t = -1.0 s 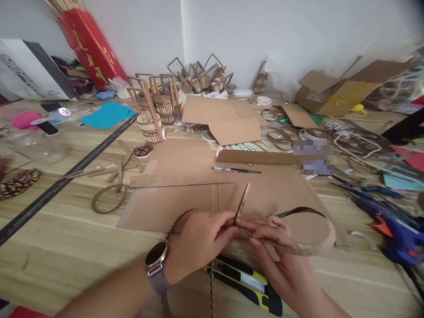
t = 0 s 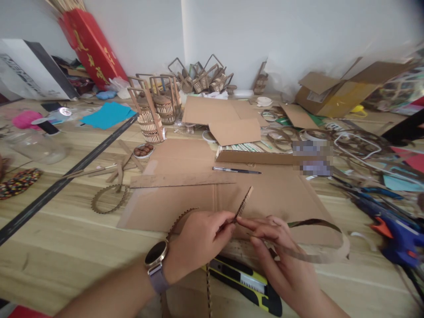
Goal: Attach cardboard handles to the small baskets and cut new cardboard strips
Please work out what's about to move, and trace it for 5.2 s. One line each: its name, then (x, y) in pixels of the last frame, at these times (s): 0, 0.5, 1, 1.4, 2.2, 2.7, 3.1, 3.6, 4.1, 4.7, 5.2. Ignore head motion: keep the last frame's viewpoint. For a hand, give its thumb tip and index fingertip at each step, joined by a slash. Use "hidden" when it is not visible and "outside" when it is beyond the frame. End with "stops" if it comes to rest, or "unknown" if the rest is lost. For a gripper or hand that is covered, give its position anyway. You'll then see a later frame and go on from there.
left hand: (232, 227)/(235, 223) (230, 226)/(235, 222) (231, 225)/(234, 227) (233, 227)/(235, 224) (231, 226)/(233, 229) (231, 225)/(233, 231) (232, 226)/(234, 223) (233, 227)/(235, 229) (235, 228)/(235, 228) (232, 225)/(233, 230) (231, 225)/(237, 226)

